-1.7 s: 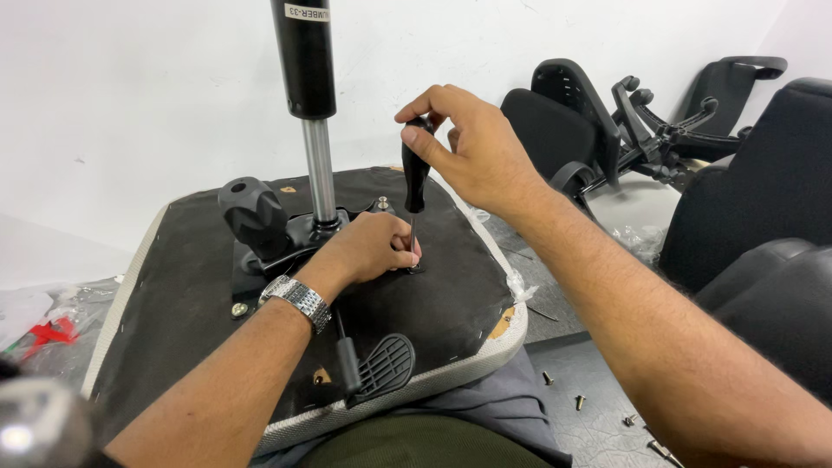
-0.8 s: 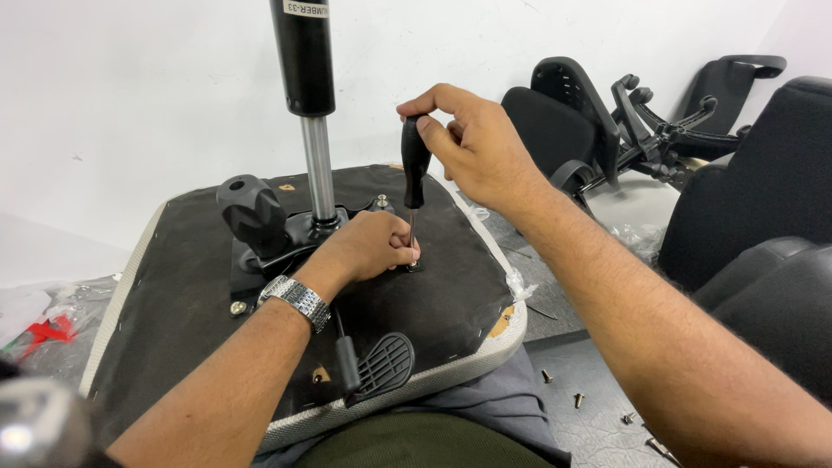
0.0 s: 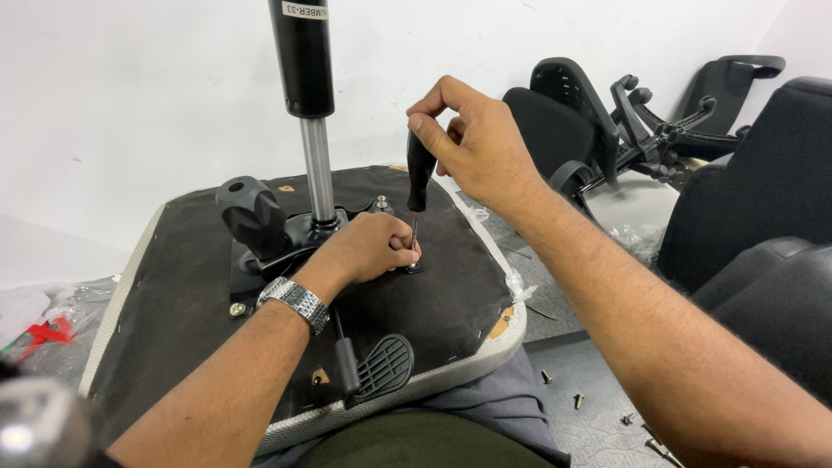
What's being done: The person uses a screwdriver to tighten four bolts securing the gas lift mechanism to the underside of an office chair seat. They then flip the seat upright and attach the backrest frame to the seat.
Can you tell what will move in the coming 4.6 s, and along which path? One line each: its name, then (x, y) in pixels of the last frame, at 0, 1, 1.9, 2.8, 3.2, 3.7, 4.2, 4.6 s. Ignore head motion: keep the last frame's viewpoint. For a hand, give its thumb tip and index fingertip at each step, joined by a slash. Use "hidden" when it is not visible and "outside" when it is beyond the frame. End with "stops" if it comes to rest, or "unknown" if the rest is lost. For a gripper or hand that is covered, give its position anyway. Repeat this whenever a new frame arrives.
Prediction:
right hand: (413, 121)/(421, 126) (410, 131)/(407, 117) (400, 131)/(409, 116) (402, 132)/(410, 120) (401, 131)/(413, 115) (397, 140)/(410, 121) (400, 142)/(388, 124) (406, 133)/(383, 113)

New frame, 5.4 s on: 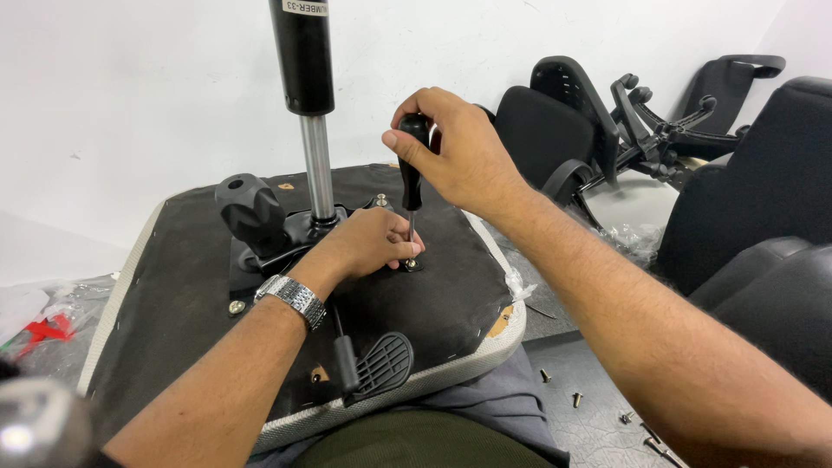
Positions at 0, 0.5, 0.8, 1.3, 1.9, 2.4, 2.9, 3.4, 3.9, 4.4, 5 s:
right hand: (377, 134)/(390, 121) (400, 134)/(375, 110) (405, 144)/(398, 125) (398, 128)/(385, 116) (388, 138)/(368, 126) (396, 134)/(380, 122) (382, 134)/(401, 129) (398, 142)/(408, 135) (391, 134)/(382, 129) (390, 136)/(422, 128) (386, 132)/(410, 124)

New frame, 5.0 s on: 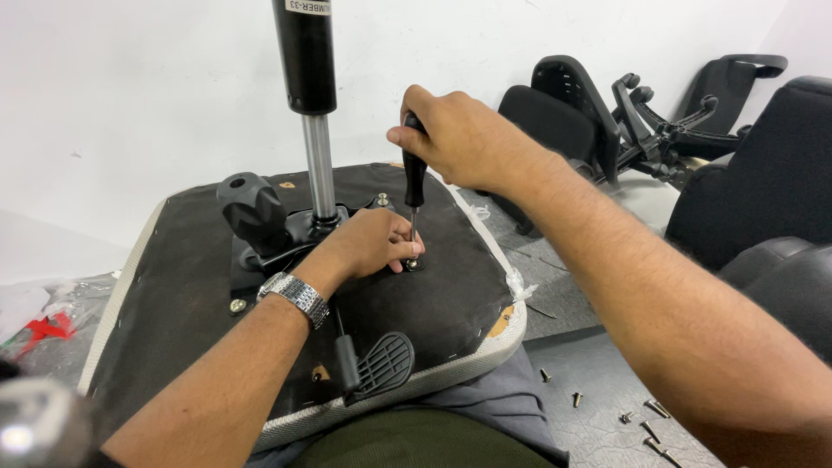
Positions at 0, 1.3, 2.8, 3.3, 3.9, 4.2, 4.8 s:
black-handled screwdriver: (415, 186) (415, 187) (409, 189) (431, 155) (411, 257) (392, 231) (216, 199)
office chair seat with gas lift mechanism: (318, 282) (318, 282) (318, 282) (318, 282) (305, 294) (317, 293) (317, 293)
left hand: (423, 248)/(416, 252) (422, 251)/(415, 252) (422, 250)/(417, 252) (422, 235)/(413, 237) (153, 231)/(147, 236) (249, 306)/(242, 299) (243, 306)/(244, 295)
right hand: (387, 130)/(411, 122) (406, 140)/(408, 138) (385, 140)/(398, 126) (428, 88)/(439, 96) (454, 210)/(444, 227) (413, 177)/(417, 194) (156, 196)/(204, 176)

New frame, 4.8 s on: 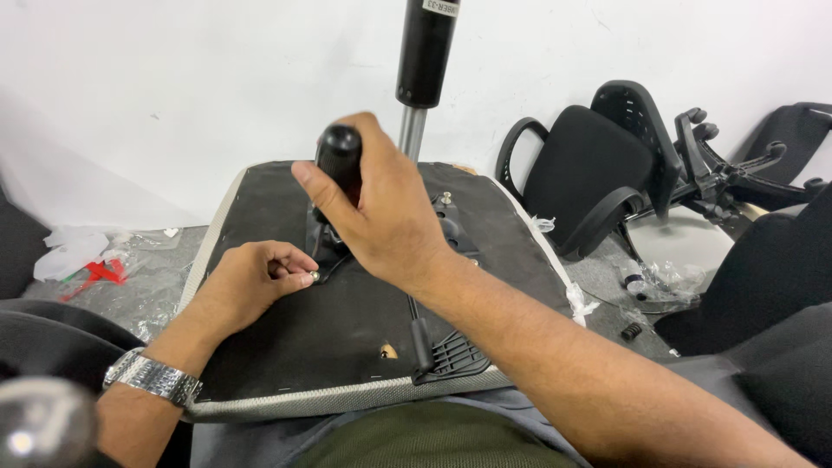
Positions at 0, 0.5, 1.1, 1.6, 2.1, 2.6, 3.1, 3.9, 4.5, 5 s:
black-handled screwdriver: (334, 175) (315, 202) (305, 192) (272, 214) (273, 210) (286, 220) (279, 224) (236, 229) (259, 215) (272, 207)
left hand: (306, 280)/(306, 270) (309, 281)/(306, 271) (307, 281)/(305, 273) (305, 275)/(306, 273) (305, 273)/(300, 275) (307, 282)/(307, 272) (304, 278)/(305, 272) (309, 268)/(299, 223) (314, 283)/(299, 269) (317, 281)/(300, 282)
right hand: (289, 164)/(325, 153) (277, 208)/(305, 187) (268, 190)/(283, 153) (241, 197)/(239, 185) (216, 211)/(217, 200) (256, 179)/(258, 179) (235, 199)/(234, 196) (199, 243)/(209, 219) (214, 218)/(190, 200) (230, 198)/(221, 174)

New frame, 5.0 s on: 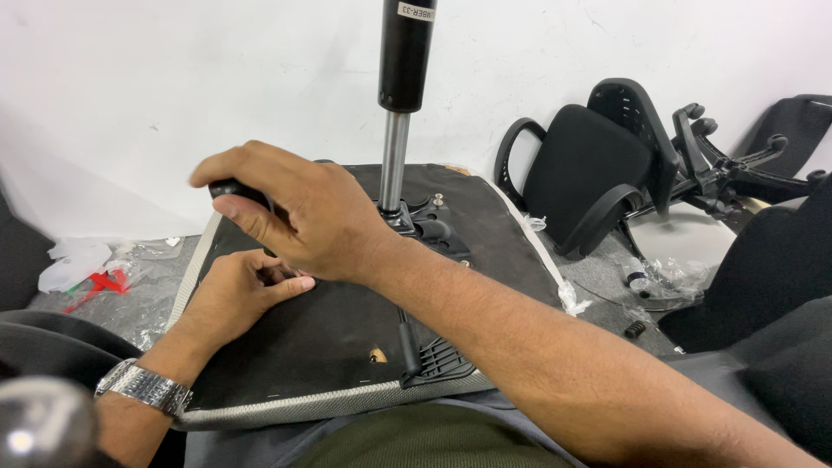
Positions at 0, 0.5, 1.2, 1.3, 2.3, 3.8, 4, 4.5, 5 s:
black-handled screwdriver: (254, 212) (255, 212) (249, 212) (249, 212) (270, 197) (253, 208) (263, 203) (263, 204) (260, 212)
left hand: (308, 285)/(291, 286) (304, 286)/(287, 287) (297, 287)/(281, 284) (302, 282)/(288, 272) (307, 282)/(300, 280) (303, 283)/(292, 283) (307, 283)/(294, 282) (306, 282)/(299, 279) (305, 283)/(307, 274)
right hand: (209, 205)/(201, 181) (213, 220)/(210, 181) (215, 226)/(212, 189) (188, 225)/(201, 185) (222, 199)/(231, 165) (219, 213)/(226, 181) (207, 205)/(221, 169) (206, 197)/(216, 169) (223, 193)/(231, 164)

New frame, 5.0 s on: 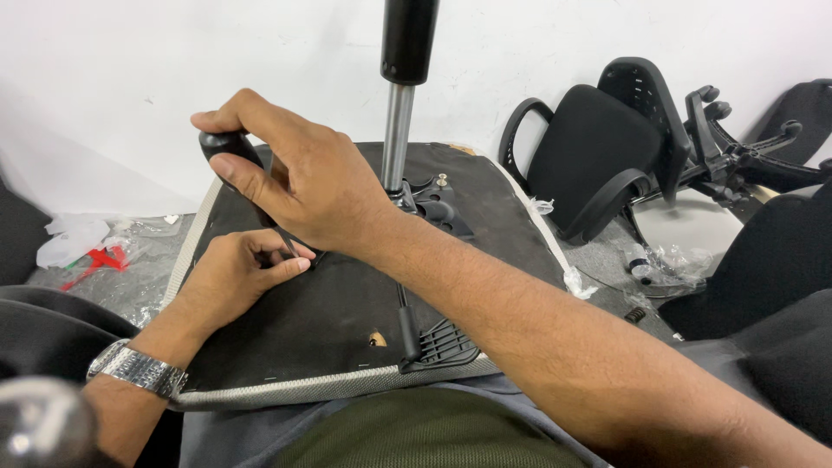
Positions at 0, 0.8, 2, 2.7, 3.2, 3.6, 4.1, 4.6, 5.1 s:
black-handled screwdriver: (256, 191) (307, 167) (358, 210) (326, 199) (291, 196) (263, 205) (251, 204) (255, 204) (265, 209)
right hand: (217, 170)/(225, 139) (293, 122)/(294, 94) (353, 162)/(363, 153) (312, 163)/(319, 137) (260, 173)/(266, 132) (219, 178)/(201, 143) (189, 174)/(193, 157) (180, 178)/(196, 169) (191, 178)/(213, 178)

